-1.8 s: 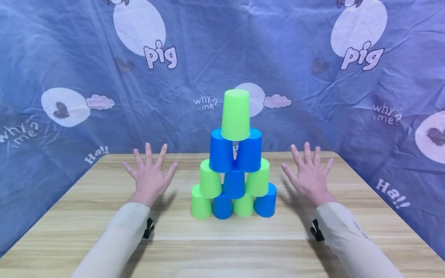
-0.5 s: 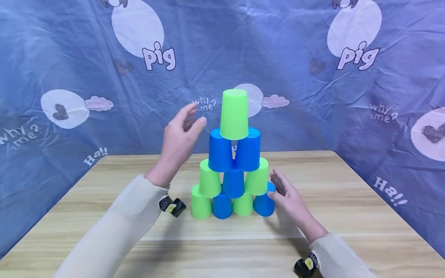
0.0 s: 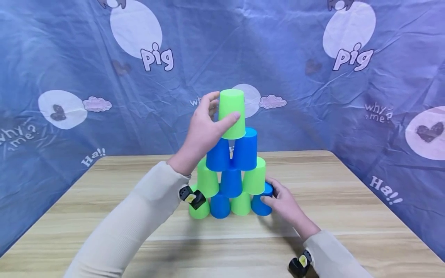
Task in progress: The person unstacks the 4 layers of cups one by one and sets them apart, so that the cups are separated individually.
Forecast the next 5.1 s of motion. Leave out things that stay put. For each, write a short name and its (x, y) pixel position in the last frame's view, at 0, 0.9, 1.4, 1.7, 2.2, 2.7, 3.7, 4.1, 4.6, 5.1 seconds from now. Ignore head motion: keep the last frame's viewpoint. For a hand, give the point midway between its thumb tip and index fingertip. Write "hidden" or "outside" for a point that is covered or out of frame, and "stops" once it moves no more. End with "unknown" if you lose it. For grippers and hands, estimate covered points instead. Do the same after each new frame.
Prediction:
green plastic cup: (232, 114) (228, 110) (203, 103) (181, 103) (152, 110) (143, 133) (134, 156) (125, 165) (126, 175) (128, 180)
left hand: (232, 102) (230, 103) (204, 95) (182, 96) (150, 106) (141, 129) (130, 154) (120, 163) (121, 175) (123, 179)

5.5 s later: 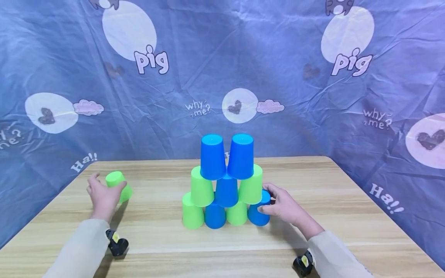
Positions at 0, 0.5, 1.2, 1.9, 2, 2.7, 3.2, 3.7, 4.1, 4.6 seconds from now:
blue plastic cup: (213, 158) (213, 158) (213, 158) (213, 158) (213, 158) (200, 151) (173, 152) (157, 160) (151, 173) (147, 182)
left hand: (111, 178) (146, 143) (207, 146) (216, 153) (215, 153) (200, 145) (173, 147) (156, 157) (150, 171) (145, 181)

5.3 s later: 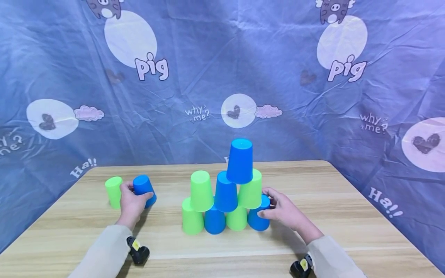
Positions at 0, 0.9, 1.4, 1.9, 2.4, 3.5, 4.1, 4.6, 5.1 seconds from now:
blue plastic cup: (240, 161) (240, 161) (240, 161) (240, 161) (240, 162) (239, 161) (211, 161) (176, 168) (134, 180)
left hand: (143, 191) (145, 172) (178, 161) (217, 154) (243, 151) (246, 149) (219, 148) (180, 154) (135, 165)

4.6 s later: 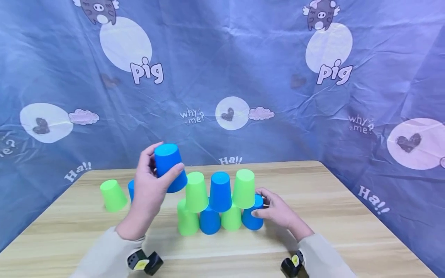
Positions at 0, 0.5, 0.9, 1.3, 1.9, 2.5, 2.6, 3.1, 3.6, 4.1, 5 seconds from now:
blue plastic cup: (170, 168) (129, 180) (94, 189) (77, 196) (81, 202) (84, 209) stops
left hand: (174, 154) (130, 166) (91, 175) (73, 184) (75, 193) (78, 201) (78, 202) (78, 201) (86, 177) (117, 167) (172, 178)

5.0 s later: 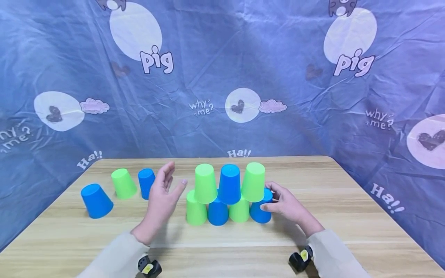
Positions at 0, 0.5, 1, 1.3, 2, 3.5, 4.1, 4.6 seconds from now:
green plastic cup: (206, 184) (206, 184) (205, 183) (206, 184) (198, 181) (144, 191) (129, 198) (128, 200)
left hand: (182, 172) (199, 175) (208, 180) (208, 182) (199, 180) (142, 190) (126, 198) (123, 201)

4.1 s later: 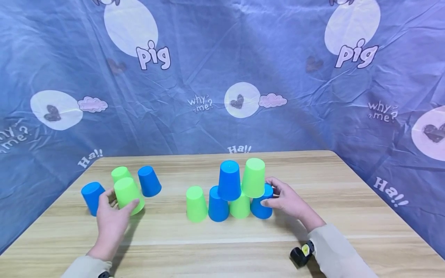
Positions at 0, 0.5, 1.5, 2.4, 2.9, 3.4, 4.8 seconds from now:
left hand: (125, 196) (123, 199) (123, 200) (125, 187) (169, 176) (221, 174) (233, 171)

